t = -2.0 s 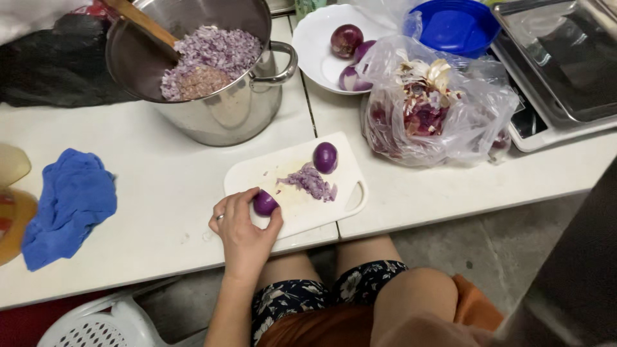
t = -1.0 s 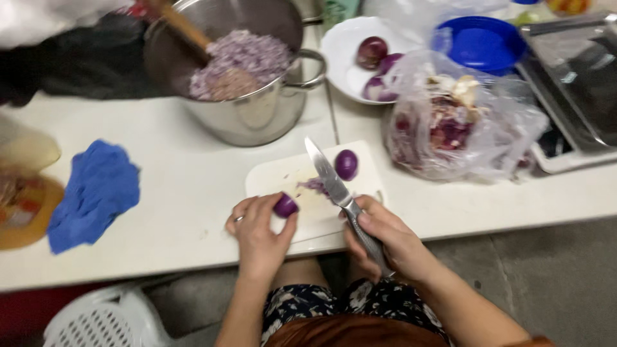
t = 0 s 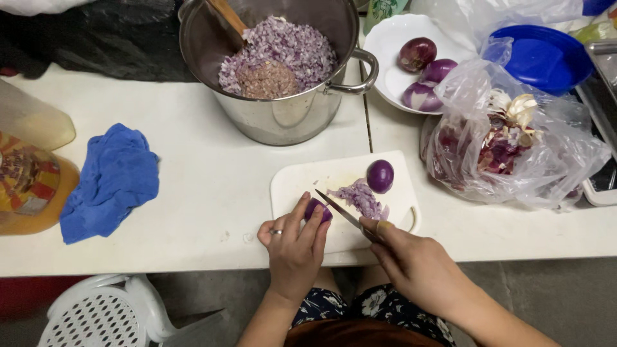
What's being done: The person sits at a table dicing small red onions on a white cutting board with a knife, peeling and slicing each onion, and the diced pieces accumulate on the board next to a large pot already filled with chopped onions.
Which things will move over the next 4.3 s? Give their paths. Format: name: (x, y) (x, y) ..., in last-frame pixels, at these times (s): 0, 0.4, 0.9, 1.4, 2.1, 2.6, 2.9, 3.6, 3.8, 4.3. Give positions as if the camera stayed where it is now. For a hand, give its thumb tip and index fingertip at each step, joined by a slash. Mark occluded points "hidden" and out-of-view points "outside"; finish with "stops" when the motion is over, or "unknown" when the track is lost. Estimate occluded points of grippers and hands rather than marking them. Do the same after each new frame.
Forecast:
steel kitchen knife: (355, 222) (372, 221) (377, 195) (412, 213) (412, 213) (377, 197) (369, 185) (358, 225) (355, 224) (346, 221)
cut red onion piece: (317, 211) (321, 216) (318, 215) (318, 215) (318, 215) (318, 215) (324, 209) (328, 209) stops
left hand: (328, 224)/(320, 208) (340, 239)/(335, 226) (314, 221)/(292, 193) (288, 209)/(266, 185) (273, 213)/(262, 191) (315, 225)/(300, 200) (323, 214)/(314, 193) (330, 223)/(329, 204) stops
right hand: (372, 246)/(362, 216) (384, 245)/(377, 217) (382, 215)/(391, 200) (399, 324)/(380, 255) outside (393, 243)/(393, 206) (401, 215)/(396, 186) (382, 258)/(363, 215) (384, 261)/(361, 216) (365, 248)/(350, 213)

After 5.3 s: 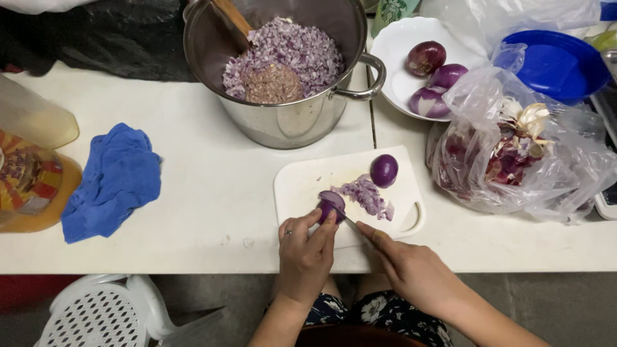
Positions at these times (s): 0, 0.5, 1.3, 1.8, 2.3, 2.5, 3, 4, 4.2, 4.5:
steel kitchen knife: (351, 223) (354, 229) (349, 227) (371, 233) (376, 231) (378, 223) (374, 219) (374, 215) (373, 218) (368, 218)
cut red onion piece: (330, 208) (330, 210) (290, 182) stops
stack of red onion slices: hidden (334, 196) (323, 187) (319, 194) (323, 201) (330, 198) (333, 203) (335, 207) stops
left hand: (334, 225)/(334, 213) (335, 226)/(332, 215) (290, 184)/(284, 165) (309, 204)/(317, 187) (322, 217)/(321, 197) (333, 218)/(333, 190) (335, 218)/(338, 206) (342, 222)/(345, 208) stops
right hand: (377, 257)/(356, 218) (381, 265)/(360, 220) (371, 251)/(357, 223) (394, 258)/(375, 225) (399, 257)/(384, 225) (400, 252)/(386, 217) (401, 246)/(379, 211) (401, 249)/(382, 213) (398, 254)/(378, 216) (387, 249)/(370, 214)

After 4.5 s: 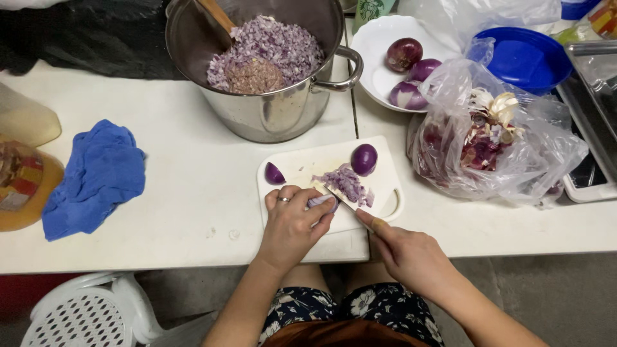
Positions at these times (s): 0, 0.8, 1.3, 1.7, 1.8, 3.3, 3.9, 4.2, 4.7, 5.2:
steel kitchen knife: (355, 211) (349, 210) (351, 205) (351, 209) (349, 207) (339, 207) (350, 209) (347, 210) (352, 217) (345, 194)
stack of red onion slices: (324, 202) (319, 199) (318, 197) (320, 198) (320, 198) (320, 203) (322, 201) (323, 204) (319, 201) (317, 187)
left hand: (330, 217)/(332, 203) (329, 213)/(326, 197) (327, 208)/(326, 196) (329, 210)/(327, 196) (330, 211)/(328, 197) (329, 217)/(326, 203) (329, 211)/(318, 193) (329, 211)/(322, 196) (325, 208)/(316, 192) (326, 202)/(313, 183)
right hand: (374, 241)/(356, 207) (367, 244)/(352, 209) (373, 235)/(358, 202) (375, 241)/(357, 205) (369, 238)/(353, 202) (363, 245)/(346, 205) (374, 240)/(354, 202) (372, 244)/(351, 204) (375, 246)/(358, 212) (368, 223)/(352, 191)

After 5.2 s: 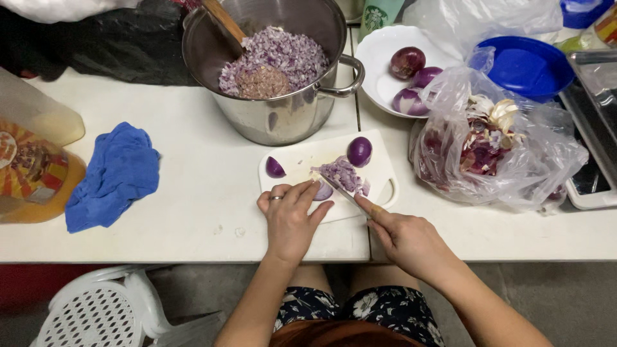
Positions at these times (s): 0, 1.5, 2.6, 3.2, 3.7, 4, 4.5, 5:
steel kitchen knife: (349, 197) (338, 197) (341, 204) (338, 197) (349, 204) (340, 198) (338, 204) (338, 197)
left hand: (330, 205)/(318, 186) (326, 199)/(319, 188) (324, 197)/(316, 188) (321, 197)/(314, 187) (319, 194)/(312, 183) (317, 197)/(311, 187) stops
right hand: (371, 226)/(356, 194) (354, 226)/(341, 194) (356, 228)/(346, 198) (358, 226)/(343, 194) (361, 218)/(349, 192) (359, 227)/(344, 197) (351, 224)/(340, 198) (356, 227)/(341, 194)

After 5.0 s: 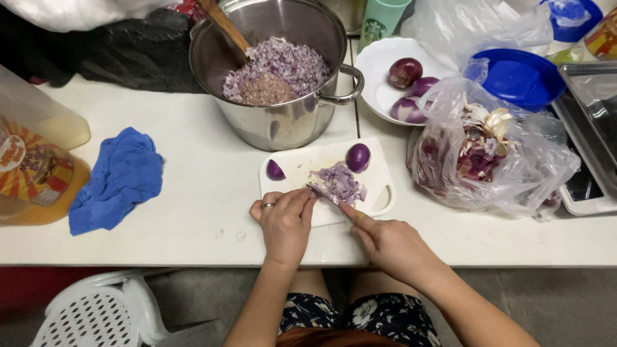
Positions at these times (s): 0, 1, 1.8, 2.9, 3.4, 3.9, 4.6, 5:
steel kitchen knife: (337, 203) (337, 203) (342, 202) (342, 190) (346, 193) (348, 200) (370, 204) (366, 211)
left hand: (314, 200)/(308, 194) (313, 201)/(309, 195) (313, 199)/(308, 195) (305, 192)/(304, 189) (291, 211)/(288, 202) (300, 218)/(301, 201) (308, 197)/(319, 172) (309, 203)/(328, 177)
right hand: (356, 232)/(341, 200) (353, 235)/(340, 202) (359, 228)/(349, 199) (361, 215)/(349, 191) (364, 212)/(354, 186) (361, 221)/(370, 204) (385, 220)/(387, 214) (390, 221)/(376, 226)

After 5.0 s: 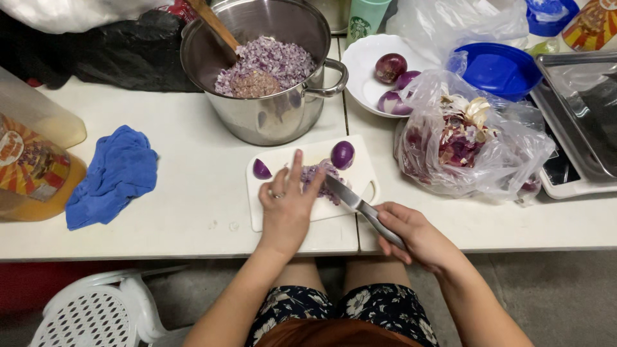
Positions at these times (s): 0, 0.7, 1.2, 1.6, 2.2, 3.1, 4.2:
steel kitchen knife: (359, 204) (326, 219) (342, 208) (336, 218) (339, 224) (361, 232) (365, 230)
cut red onion piece: (261, 170) (261, 170) (288, 195) (294, 187) (290, 174) (331, 182) (331, 181)
left hand: (302, 198)/(320, 171) (261, 192)/(248, 164) (300, 210)/(291, 185) (305, 213)/(297, 198) (308, 221)/(299, 208) (340, 230)/(333, 216) (339, 226)/(334, 214)
right hand: (382, 213)/(369, 219) (346, 240)/(339, 215) (357, 232)/(355, 203) (351, 244)/(341, 209) (358, 254)/(346, 218) (382, 267)/(367, 225) (387, 272)/(372, 225)

